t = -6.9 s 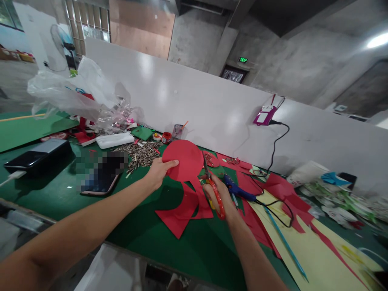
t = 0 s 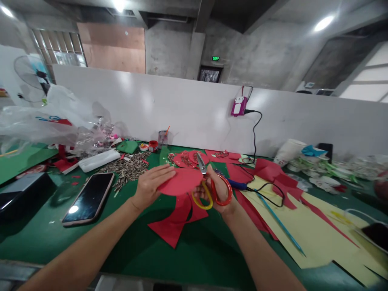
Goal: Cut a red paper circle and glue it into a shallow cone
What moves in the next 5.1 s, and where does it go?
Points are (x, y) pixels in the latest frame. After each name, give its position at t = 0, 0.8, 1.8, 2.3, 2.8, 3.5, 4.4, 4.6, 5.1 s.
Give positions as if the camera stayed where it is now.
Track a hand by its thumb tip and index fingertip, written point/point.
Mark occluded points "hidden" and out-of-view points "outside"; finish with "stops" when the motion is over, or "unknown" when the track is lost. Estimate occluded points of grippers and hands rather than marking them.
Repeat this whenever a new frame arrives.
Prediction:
red paper circle: (181, 181) (180, 177) (176, 180) (166, 195) (158, 201) (153, 194) stops
red and yellow scissors: (208, 183) (212, 176) (233, 217) (242, 230) (247, 226) (247, 226) hidden hidden hidden
smartphone in pink case: (89, 198) (89, 198) (89, 198) (89, 198) (89, 198) (94, 184) (93, 188) (97, 189) (91, 194)
left hand: (168, 180)/(175, 173) (174, 177)/(176, 176) (171, 180)/(171, 175) (161, 194)/(162, 188) (152, 199)/(150, 195) (109, 192)/(108, 182) (107, 184)/(101, 169) (107, 184)/(93, 171) (87, 195)/(81, 178)
right hand: (205, 166)/(195, 175) (197, 176)/(202, 168) (237, 227)/(225, 209) (256, 246)/(231, 220) (186, 204)/(185, 207) (164, 203)/(162, 192) (167, 206)/(164, 199) (168, 202)/(165, 198) (170, 199)/(168, 195)

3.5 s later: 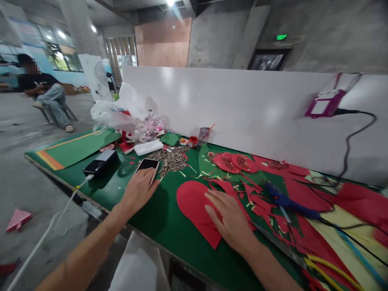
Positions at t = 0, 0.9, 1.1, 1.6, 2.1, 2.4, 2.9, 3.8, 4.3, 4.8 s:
smartphone in pink case: (146, 170) (143, 172) (146, 174) (142, 177) stops
left hand: (157, 180)/(156, 170) (154, 172)/(150, 158) (154, 172)/(145, 159) (141, 177)/(136, 162) (140, 175)/(136, 162) (131, 168)/(132, 166) (128, 164)/(131, 165) (128, 169)/(131, 165) stops
right hand: (207, 206)/(204, 193) (209, 209)/(205, 201) (210, 206)/(207, 200) (213, 203)/(209, 198) (208, 204)/(202, 195) (158, 190)/(150, 186) (155, 165)/(151, 160) (142, 182)/(136, 176) (146, 182)/(137, 179) (155, 178)/(145, 178)

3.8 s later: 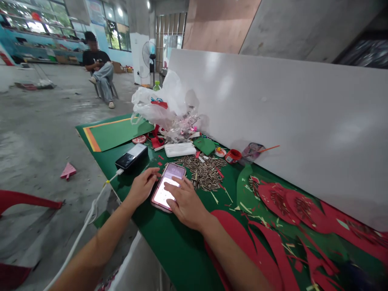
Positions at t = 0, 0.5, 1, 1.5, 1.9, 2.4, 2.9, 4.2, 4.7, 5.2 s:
red paper circle: (233, 234) (233, 234) (233, 234) (233, 234) (233, 234) (233, 234) (227, 265) (209, 274) (241, 278) (272, 289)
red paper offcut: (273, 247) (273, 247) (273, 247) (273, 247) (273, 247) (273, 247) (277, 289) hidden outside outside
left hand: (156, 175)/(159, 170) (156, 177)/(160, 170) (155, 176)/(160, 170) (155, 176)/(160, 170) (154, 176)/(160, 171) (158, 191)/(163, 182) outside/(234, 285) outside outside outside
right hand: (169, 200)/(163, 188) (173, 203)/(165, 194) (184, 201)/(173, 197) (177, 204)/(166, 199) (190, 197)/(177, 192) outside/(239, 260) outside unknown

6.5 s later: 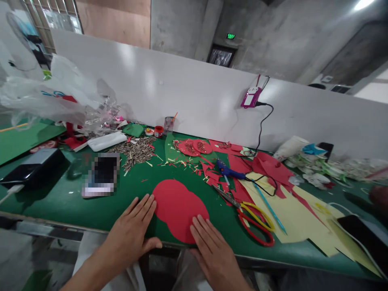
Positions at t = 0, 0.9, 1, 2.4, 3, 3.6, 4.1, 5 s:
red paper circle: (189, 218) (204, 231) (206, 233) hidden (249, 241) (252, 237) (267, 205) hidden
red and yellow scissors: (246, 214) (246, 214) (247, 212) (195, 178) (196, 186) stops
left hand: (160, 240)/(159, 202) (184, 237)/(199, 238) (186, 239)/(201, 239) (244, 247)/(241, 243) (233, 256)/(241, 242) (241, 249)/(244, 240) (267, 216)/(262, 213) (191, 215)/(193, 210)
right hand: (194, 245)/(188, 226) (258, 243)/(259, 225) (257, 238)/(259, 221) (204, 191)/(203, 191) (248, 219)/(236, 197) (263, 195)/(249, 180) (272, 191)/(259, 174) (207, 196)/(204, 188)

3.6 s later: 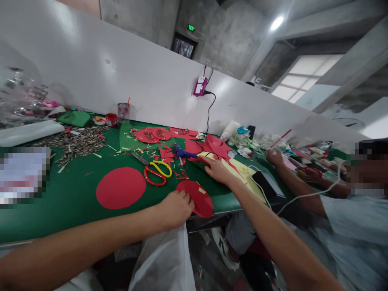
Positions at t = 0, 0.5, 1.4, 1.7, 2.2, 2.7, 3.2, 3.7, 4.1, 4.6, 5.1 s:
red paper circle: (121, 188) (121, 188) (121, 188) (121, 188) (121, 188) (121, 188) (121, 188) (121, 188) (124, 179) stops
red paper circle: (196, 199) (210, 173) hidden hidden hidden hidden hidden hidden hidden hidden hidden
red and yellow scissors: (152, 168) (152, 168) (153, 166) (167, 176) (191, 182) (191, 173) stops
left hand: (188, 211)/(191, 203) (209, 181)/(207, 181) (141, 194)/(145, 189) (142, 175)/(144, 174) (133, 163)/(138, 160) (120, 148)/(119, 159) (124, 145)/(128, 146) (107, 136)/(111, 146) (122, 194)/(124, 179) (110, 210)/(117, 185) (107, 218)/(115, 188)
right hand: (207, 166)/(198, 156) (213, 161)/(204, 150) (161, 175)/(160, 169) (177, 185)/(173, 176) (204, 191)/(198, 180) (149, 150)/(151, 157) (126, 143)/(136, 156) (121, 174)/(118, 163) (127, 185)/(127, 170) (136, 167)/(136, 160) (137, 165)/(137, 158)

